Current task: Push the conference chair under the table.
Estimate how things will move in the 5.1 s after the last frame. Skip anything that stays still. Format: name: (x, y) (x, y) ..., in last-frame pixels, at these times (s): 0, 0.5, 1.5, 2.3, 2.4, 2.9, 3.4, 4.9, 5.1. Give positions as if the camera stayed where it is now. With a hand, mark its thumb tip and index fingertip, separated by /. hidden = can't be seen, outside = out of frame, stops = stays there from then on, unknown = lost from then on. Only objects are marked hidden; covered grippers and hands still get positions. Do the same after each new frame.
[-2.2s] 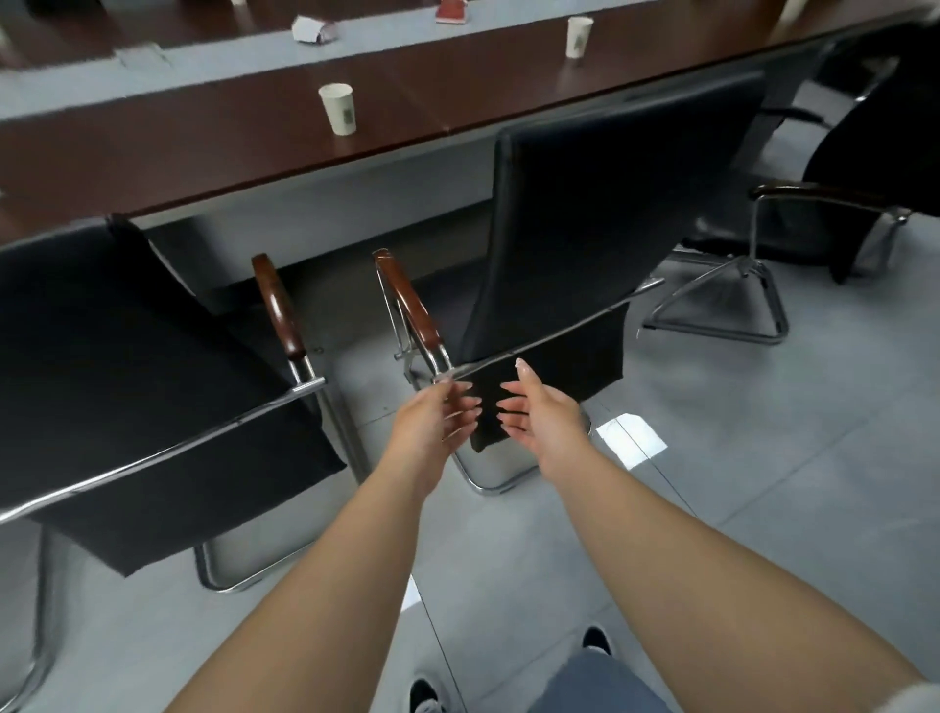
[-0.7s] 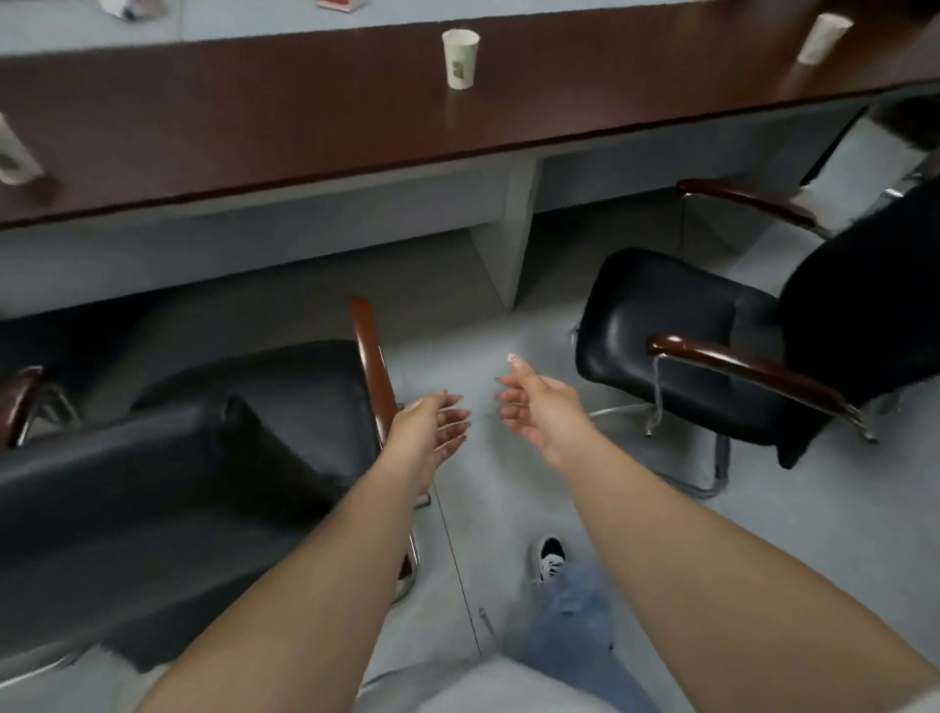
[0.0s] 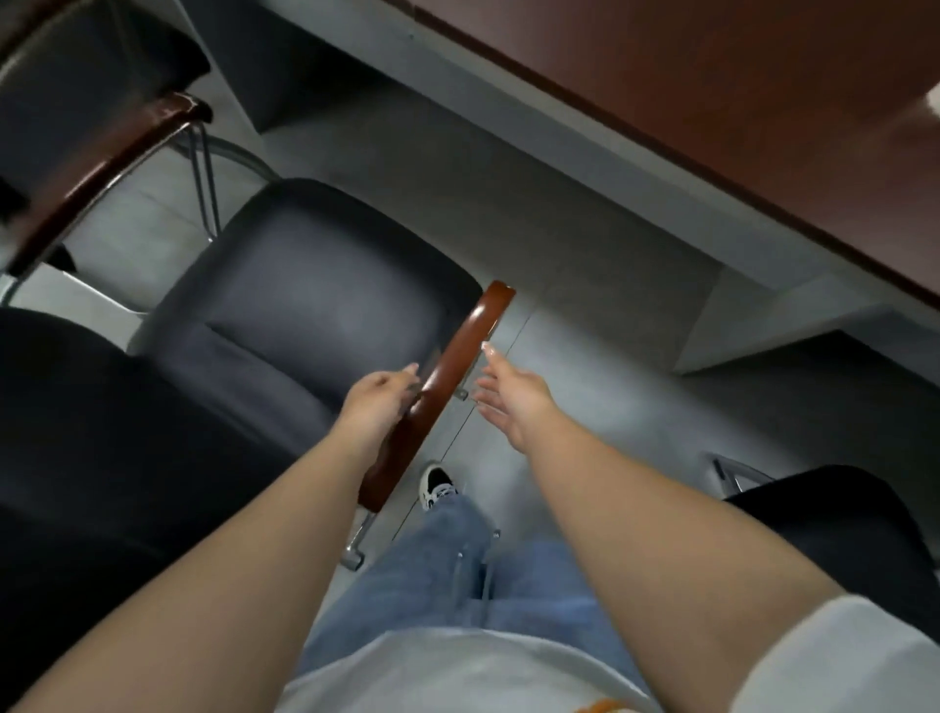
black conference chair with wooden armrests: (235, 375) (273, 366) (340, 361) (253, 276) stops
left hand: (416, 361)/(423, 380) (463, 322)/(457, 357) (515, 263)/(518, 281) unknown
right hand: (481, 343)/(475, 372) (459, 315)/(460, 336) (560, 243)/(569, 276) unknown

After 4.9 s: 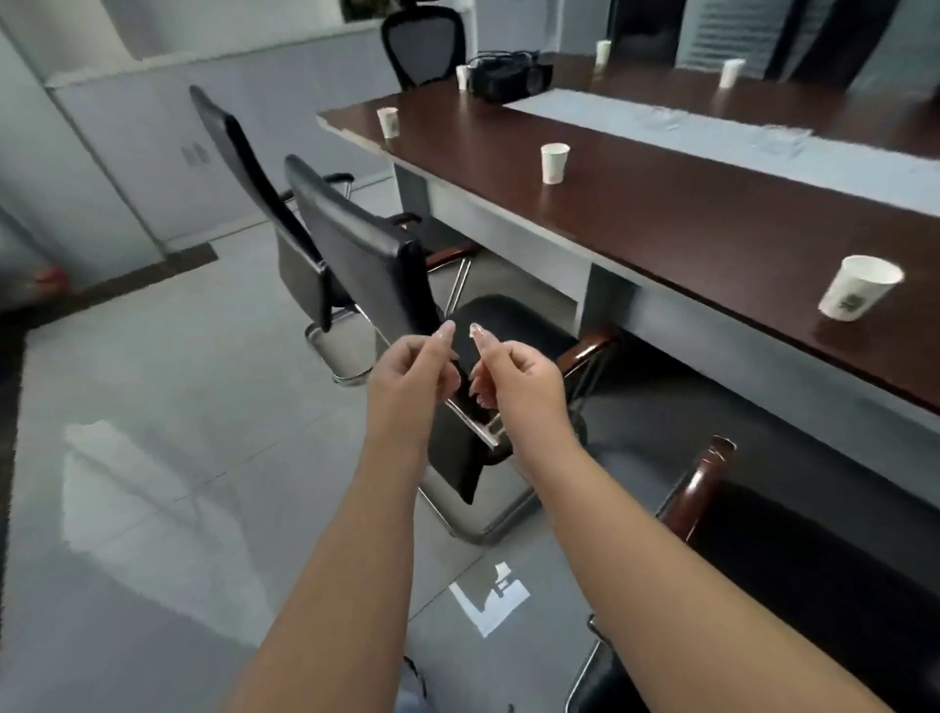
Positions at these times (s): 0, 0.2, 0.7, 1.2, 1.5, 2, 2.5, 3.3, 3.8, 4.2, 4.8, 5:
black conference chair with wooden armrests: (808, 603) (808, 603) (808, 603) (808, 603) (819, 630) (852, 636) (811, 634) outside stops
left hand: (450, 323)/(452, 361) (542, 284)/(539, 312) (702, 316)/(689, 331) (711, 440)/(692, 458) (721, 461)/(704, 478) (768, 438)/(755, 442) (744, 410)/(733, 423) (692, 256)/(693, 271) (641, 195)/(642, 221) (697, 210)/(698, 250) outside outside
right hand: (471, 328)/(473, 376) (554, 299)/(551, 336) (756, 353)/(733, 369) (726, 459)/(713, 464) (725, 447)/(688, 495) (763, 437)/(725, 471) (732, 421)/(707, 449) (745, 286)/(718, 292) (694, 211)/(670, 223) (771, 207)/(730, 227) outside unknown

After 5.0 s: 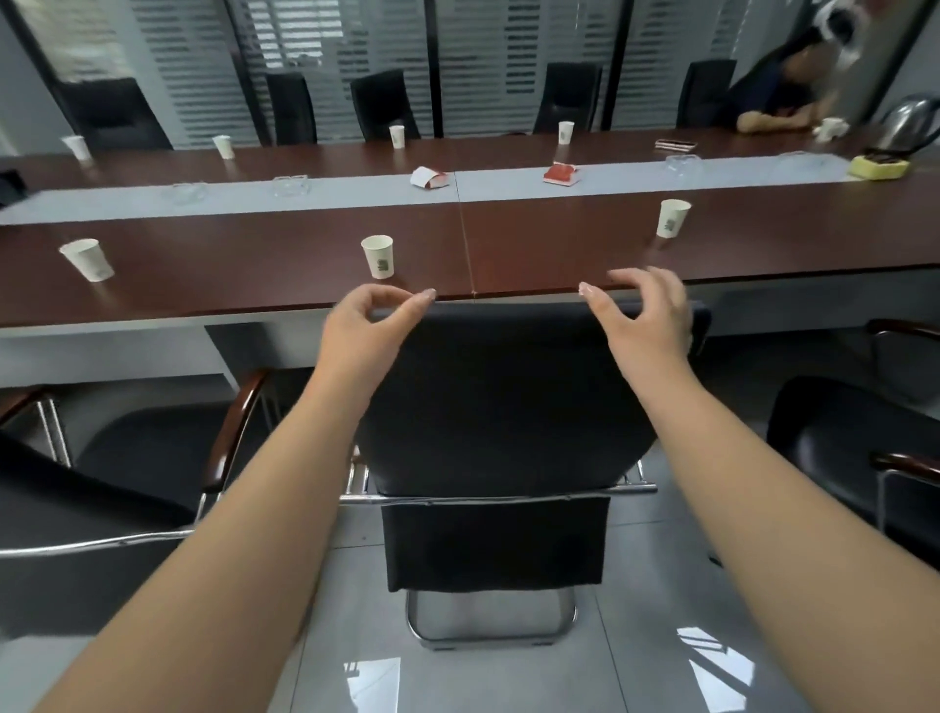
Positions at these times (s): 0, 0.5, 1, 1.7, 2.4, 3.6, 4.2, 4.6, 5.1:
black conference chair with wooden armrests: (507, 441) (516, 427) (539, 407) (526, 408) (514, 412) (503, 431) (485, 414) (482, 420) (481, 430)
left hand: (431, 287)/(417, 294) (458, 305)/(411, 285) (513, 299)/(465, 276) (489, 301)/(437, 276) (472, 314)/(434, 273) (452, 337)/(414, 297) (426, 314)/(399, 275) (414, 325)/(386, 283) (423, 332)/(372, 275)
right hand: (585, 278)/(601, 275) (613, 288)/(707, 296) (649, 257)/(727, 263) (628, 271)/(708, 271) (518, 306)/(551, 285) (509, 339)/(532, 295) (483, 313)/(514, 284) (474, 323)/(509, 289) (485, 336)/(515, 281)

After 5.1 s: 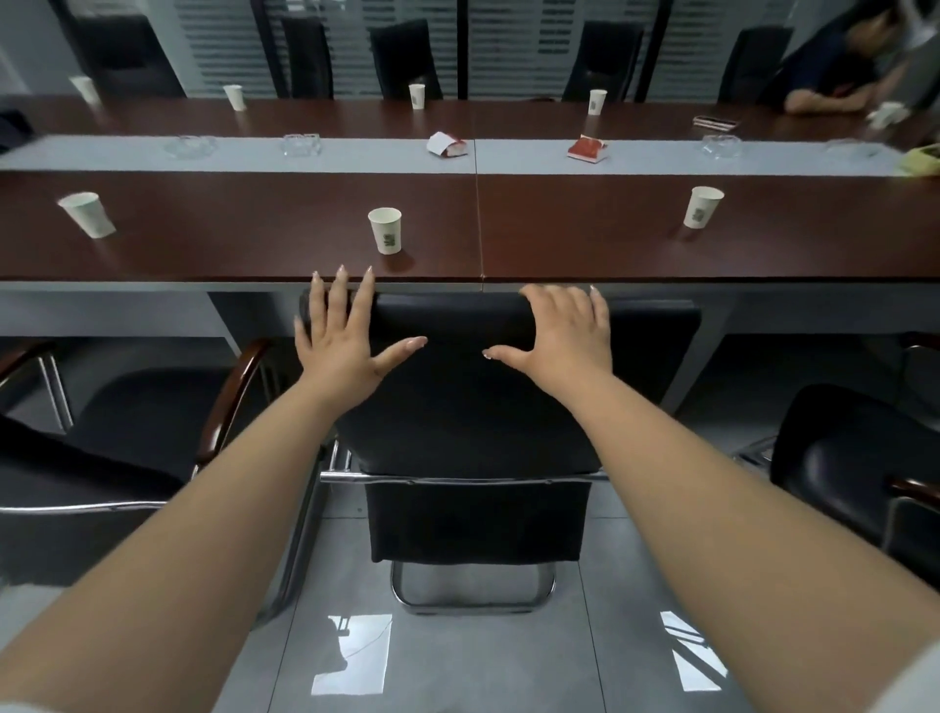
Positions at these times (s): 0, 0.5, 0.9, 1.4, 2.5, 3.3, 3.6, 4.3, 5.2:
black conference chair with wooden armrests: (477, 426) (554, 454) stops
black conference chair with wooden armrests: (874, 470) (874, 470) (874, 470) (874, 470) outside outside outside outside (884, 408)
left hand: (416, 331)/(366, 264) (464, 331)/(480, 317) (610, 371)/(635, 401) (894, 450)/(888, 483) outside outside outside (851, 429)/(854, 436) (744, 372)/(736, 386)
right hand: (484, 340)/(522, 279) (543, 326)/(538, 323) (652, 376)/(649, 386) (930, 502)/(925, 528) outside outside outside (879, 450)/(882, 488) (756, 391)/(752, 418)

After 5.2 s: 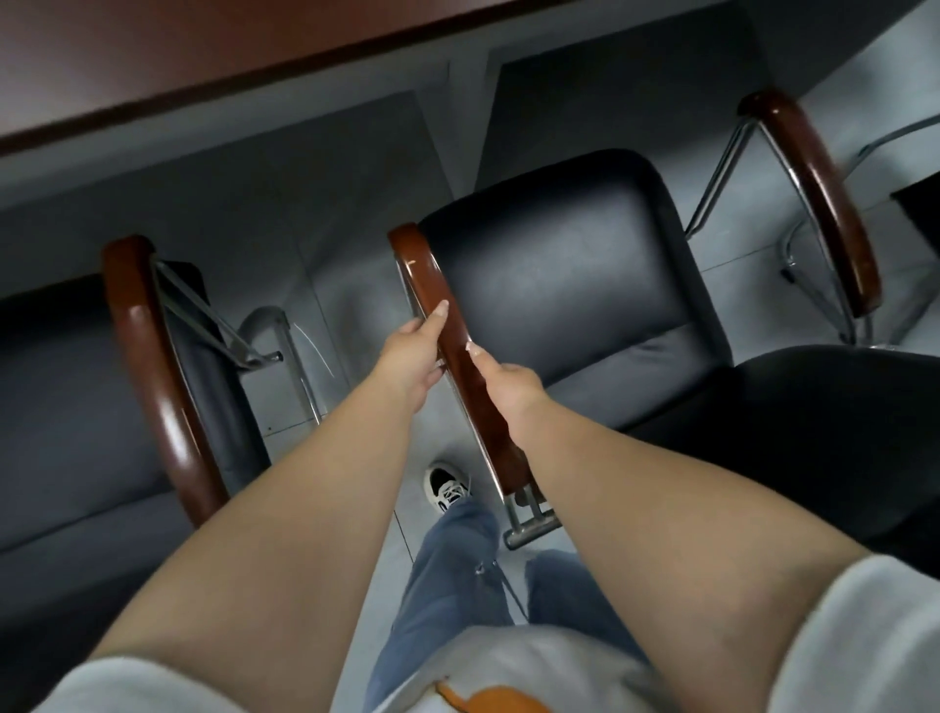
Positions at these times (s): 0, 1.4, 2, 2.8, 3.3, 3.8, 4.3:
black conference chair with wooden armrests: (661, 360) (618, 351) (601, 362) (767, 502) stops
left hand: (448, 304)/(448, 315) (468, 387)/(463, 389) (425, 412)/(427, 410) outside outside outside outside
right hand: (469, 342)/(474, 375) (405, 298)/(442, 352) (392, 342)/(412, 367) outside outside outside outside

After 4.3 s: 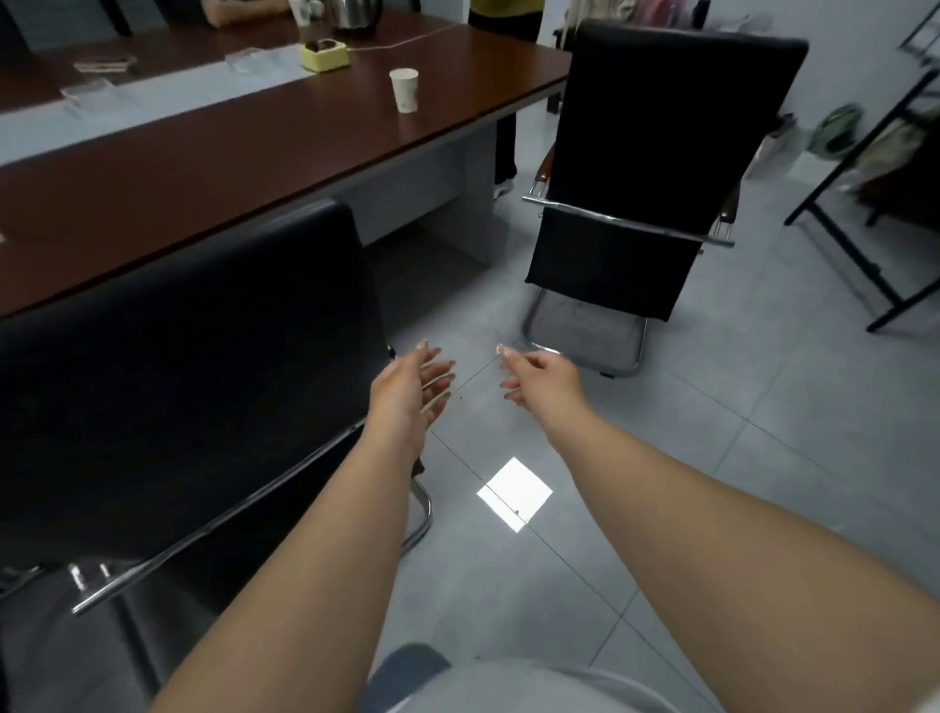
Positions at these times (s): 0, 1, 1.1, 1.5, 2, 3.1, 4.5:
black conference chair with wooden armrests: (198, 434) (198, 434) (198, 434) (295, 413) (298, 403) (283, 391) (283, 391)
left hand: (430, 343)/(443, 351) (350, 255)/(358, 260) (342, 275)/(351, 283) (343, 316)/(348, 343) (351, 314)/(363, 332) (465, 331)/(472, 323) outside
right hand: (500, 344)/(502, 362) (348, 230)/(360, 238) (340, 252)/(354, 258) (326, 291)/(349, 308) (334, 295)/(348, 312) (448, 314)/(454, 309) outside

